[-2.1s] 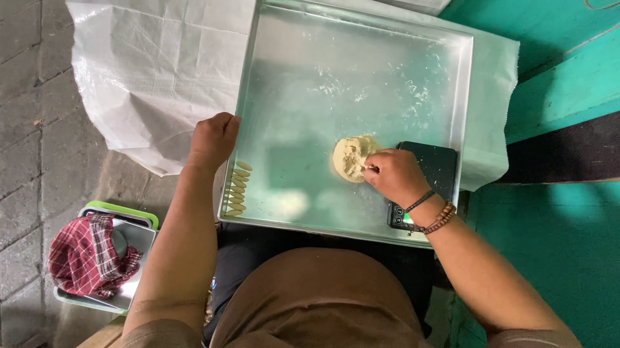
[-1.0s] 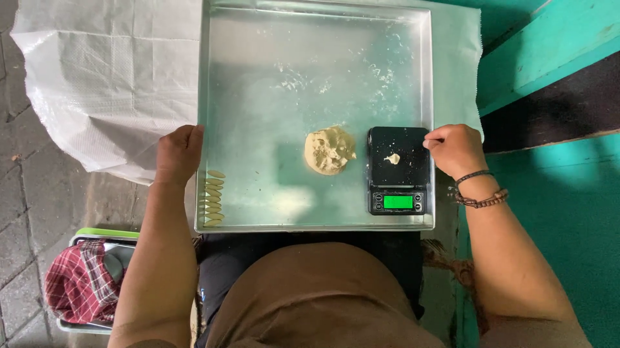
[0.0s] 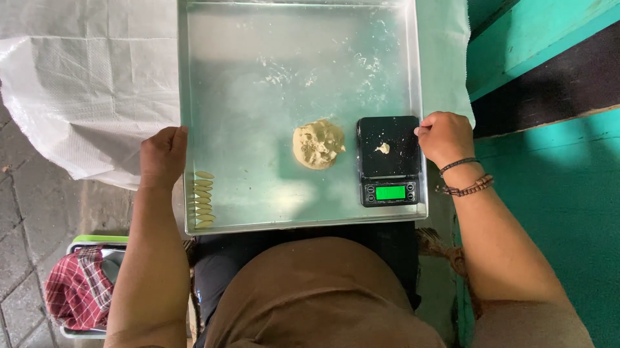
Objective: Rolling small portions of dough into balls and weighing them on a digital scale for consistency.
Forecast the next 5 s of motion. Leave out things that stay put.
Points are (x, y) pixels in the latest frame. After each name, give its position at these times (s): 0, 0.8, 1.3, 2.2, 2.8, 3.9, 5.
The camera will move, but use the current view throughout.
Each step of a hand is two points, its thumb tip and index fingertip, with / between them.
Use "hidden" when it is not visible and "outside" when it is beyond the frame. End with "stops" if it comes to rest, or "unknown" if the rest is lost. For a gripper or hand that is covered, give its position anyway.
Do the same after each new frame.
left hand: (179, 129)/(184, 141) (179, 128)/(184, 139) (179, 129)/(184, 139) (174, 125)/(175, 123) (219, 125)/(224, 118) (366, 256)/(379, 155) (360, 249)/(362, 137)
right hand: (422, 128)/(422, 123) (332, 157)/(328, 157) (330, 151)/(331, 153) (387, 146)/(384, 144) (368, 147)/(365, 145) (383, 140)/(328, 96) (361, 145)/(300, 111)

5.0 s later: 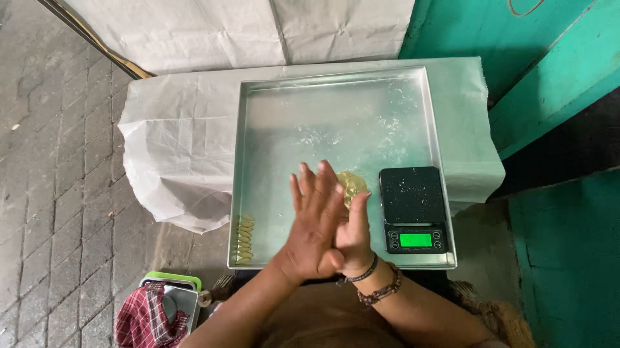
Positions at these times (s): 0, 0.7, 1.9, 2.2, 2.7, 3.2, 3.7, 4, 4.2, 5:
left hand: (343, 271)/(345, 182) (333, 256)/(332, 173) (349, 294)/(359, 199) (341, 270)/(345, 184) (351, 291)/(362, 199) (334, 264)/(339, 179) (333, 257)/(333, 178) (331, 253)/(329, 173) (350, 283)/(356, 195) (347, 281)/(355, 192)
right hand: (362, 191)/(314, 165) (366, 195)/(317, 170) (364, 188)/(314, 166) (361, 185)/(313, 164) (348, 190)/(305, 168) (364, 191)/(312, 167) (363, 187)/(305, 166) (351, 211)/(309, 171) (360, 186)/(311, 165) (355, 184)/(302, 169)

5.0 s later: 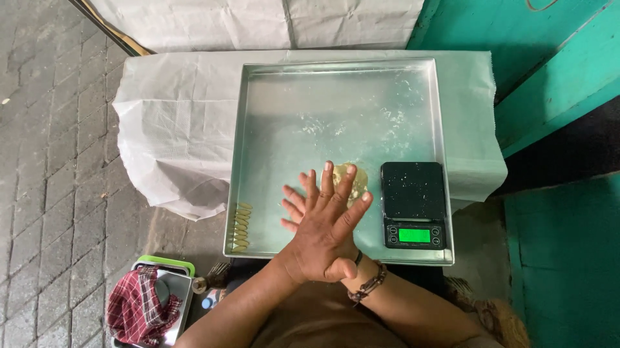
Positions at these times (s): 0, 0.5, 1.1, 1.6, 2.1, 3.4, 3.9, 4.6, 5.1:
left hand: (352, 277)/(363, 186) (340, 249)/(344, 168) (355, 275)/(363, 188) (352, 274)/(364, 186) (340, 249)/(344, 169) (347, 260)/(352, 177) (357, 275)/(364, 187) (347, 248)/(348, 179) (349, 264)/(358, 190)
right hand: (361, 178)/(307, 161) (363, 181)/(299, 164) (364, 168)/(304, 155) (363, 179)/(304, 165) (364, 175)/(305, 162) (366, 177)/(310, 157) (365, 182)/(308, 162) (366, 170)/(314, 152) (374, 174)/(337, 163)

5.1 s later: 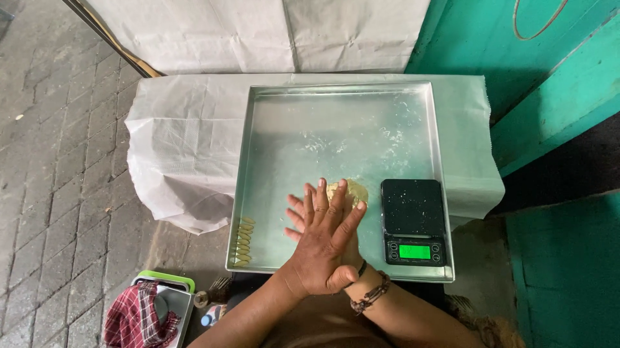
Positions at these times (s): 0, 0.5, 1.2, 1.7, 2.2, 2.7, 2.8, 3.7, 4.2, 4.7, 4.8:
left hand: (351, 274)/(359, 203) (352, 262)/(352, 187) (353, 273)/(361, 200) (344, 251)/(344, 182) (343, 250)/(342, 184) (352, 267)/(354, 192) (348, 264)/(352, 189) (343, 250)/(342, 182) (348, 258)/(347, 186) (357, 276)/(361, 195) (346, 260)/(349, 186)
right hand: (375, 190)/(340, 179) (356, 190)/(307, 175) (362, 189)/(311, 175) (361, 192)/(306, 179) (368, 191)/(314, 174) stops

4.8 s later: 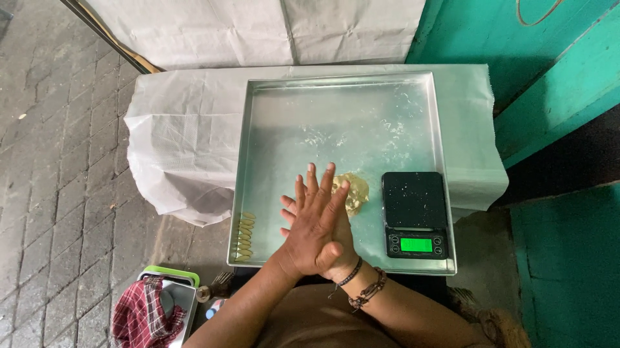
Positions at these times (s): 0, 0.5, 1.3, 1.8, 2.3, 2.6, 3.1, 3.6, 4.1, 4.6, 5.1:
left hand: (343, 255)/(347, 181) (340, 243)/(337, 176) (340, 246)/(340, 177) (348, 260)/(350, 184) (351, 265)/(354, 188) (348, 253)/(346, 182) (353, 264)/(355, 189) (348, 259)/(350, 184) (345, 247)/(344, 178) (350, 251)/(346, 181) (354, 263)/(354, 188)
right hand: (368, 190)/(316, 168) (370, 188)/(317, 166) (368, 189)/(314, 169) (364, 186)/(316, 170) (362, 185)/(314, 169) (364, 185)/(315, 168) (356, 187)/(307, 172) (364, 187)/(315, 169) stops

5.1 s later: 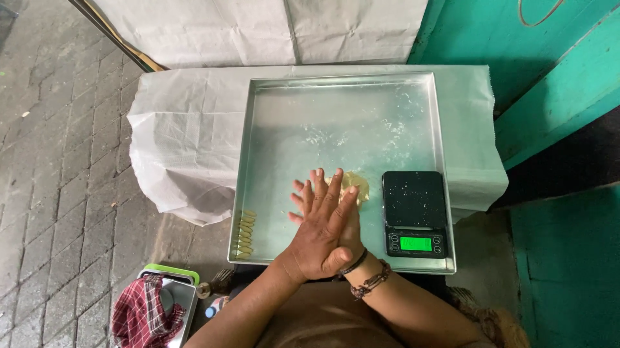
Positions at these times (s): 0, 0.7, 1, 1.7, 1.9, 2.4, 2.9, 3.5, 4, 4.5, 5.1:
left hand: (353, 259)/(354, 185) (343, 244)/(340, 177) (345, 247)/(344, 178) (352, 257)/(352, 183) (341, 236)/(336, 173) (346, 245)/(343, 176) (347, 258)/(349, 184) (341, 240)/(337, 175) (342, 240)/(337, 174) (348, 248)/(344, 178) (346, 246)/(343, 178)

